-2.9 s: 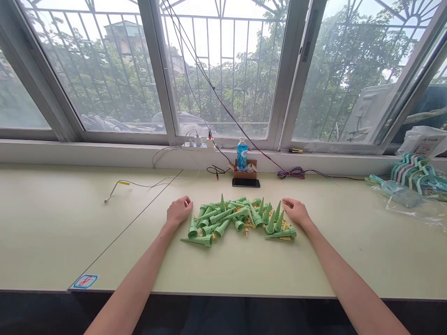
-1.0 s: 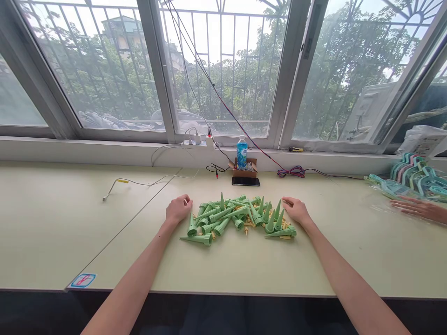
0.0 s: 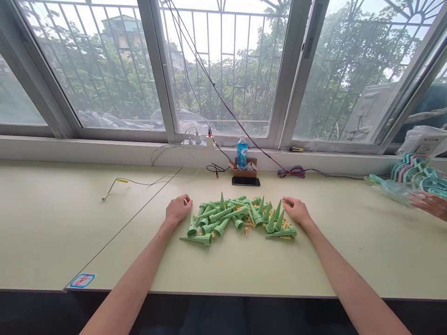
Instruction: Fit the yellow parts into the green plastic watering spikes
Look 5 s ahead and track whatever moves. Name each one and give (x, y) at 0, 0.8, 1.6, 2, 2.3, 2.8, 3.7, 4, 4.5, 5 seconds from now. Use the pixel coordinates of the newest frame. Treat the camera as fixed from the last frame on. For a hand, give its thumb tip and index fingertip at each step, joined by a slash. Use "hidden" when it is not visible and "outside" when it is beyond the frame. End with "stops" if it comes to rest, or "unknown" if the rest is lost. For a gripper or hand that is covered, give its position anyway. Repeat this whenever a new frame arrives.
green plastic watering spike: (221, 215) (221, 215) (221, 215) (221, 215) (224, 214) (227, 219) (237, 209) (234, 205) (231, 205) (233, 208)
left hand: (191, 201)/(190, 205) (193, 199)/(192, 204) (192, 200)/(192, 206) (192, 200)/(190, 206) (192, 199)/(191, 204) (224, 199)/(225, 200) (238, 217)/(243, 201) (236, 205)/(236, 193) (236, 204)/(233, 191) (237, 208)/(236, 195)
right hand: (284, 203)/(280, 199) (289, 189)/(283, 185) (244, 214)/(236, 209) (243, 213)/(236, 209) (243, 210)/(236, 205) (245, 205)/(238, 199) (243, 205)/(239, 201) (247, 202)/(241, 199) (246, 211)/(241, 210) (247, 223)/(242, 221)

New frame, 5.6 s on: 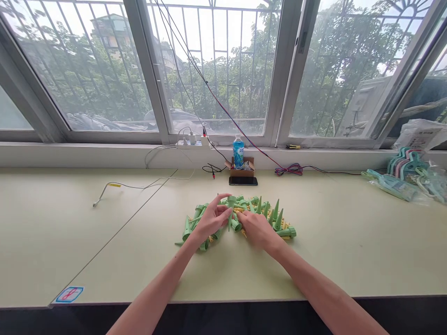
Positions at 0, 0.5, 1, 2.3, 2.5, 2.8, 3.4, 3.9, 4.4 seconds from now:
small yellow valve part: hidden (239, 214) (243, 205) stops
right hand: (249, 227)/(242, 225) (245, 219)/(240, 219) (244, 206)/(241, 206) (244, 205)/(243, 208) (243, 205)/(244, 209) (243, 205)/(244, 210) (244, 205)/(244, 211) (245, 204)/(243, 209) (244, 204)/(243, 213)

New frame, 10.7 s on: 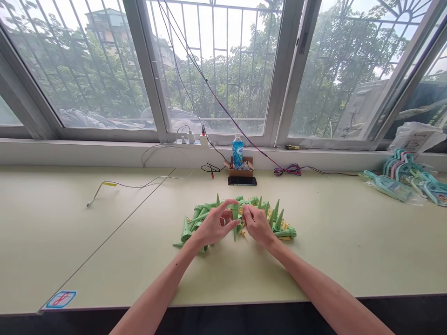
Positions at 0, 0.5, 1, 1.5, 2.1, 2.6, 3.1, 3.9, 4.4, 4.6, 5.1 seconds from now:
green plastic watering spike: (235, 218) (236, 210) (233, 212) (234, 207) (237, 207) (236, 213) (237, 218) (238, 208) (237, 214) (237, 212) (238, 207)
left hand: (240, 221)/(241, 205) (227, 200)/(228, 226) (230, 203)/(234, 231) (238, 217)/(232, 218) (234, 207)/(233, 210) (235, 208)/(229, 226) (238, 217)/(233, 213) (231, 205)/(231, 224) (232, 208)/(228, 229) (236, 213)/(234, 223) (239, 218)/(241, 210)

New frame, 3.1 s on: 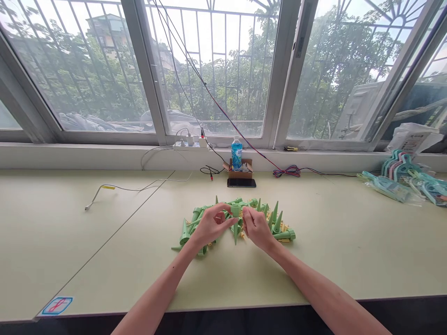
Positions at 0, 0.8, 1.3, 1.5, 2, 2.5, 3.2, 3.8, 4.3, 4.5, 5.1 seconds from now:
green plastic watering spike: (236, 221) (237, 211) (236, 216) (237, 214) (237, 209) (237, 211) (235, 219) (236, 217) (231, 213) stops
left hand: (237, 219)/(233, 215) (230, 207)/(230, 227) (231, 210)/(228, 232) (235, 215)/(233, 225) (238, 221)/(240, 212) (229, 205)/(233, 206) (236, 216)/(236, 206) (235, 213)/(232, 202) (225, 203)/(231, 234) (227, 204)/(233, 236) (231, 208)/(233, 227)

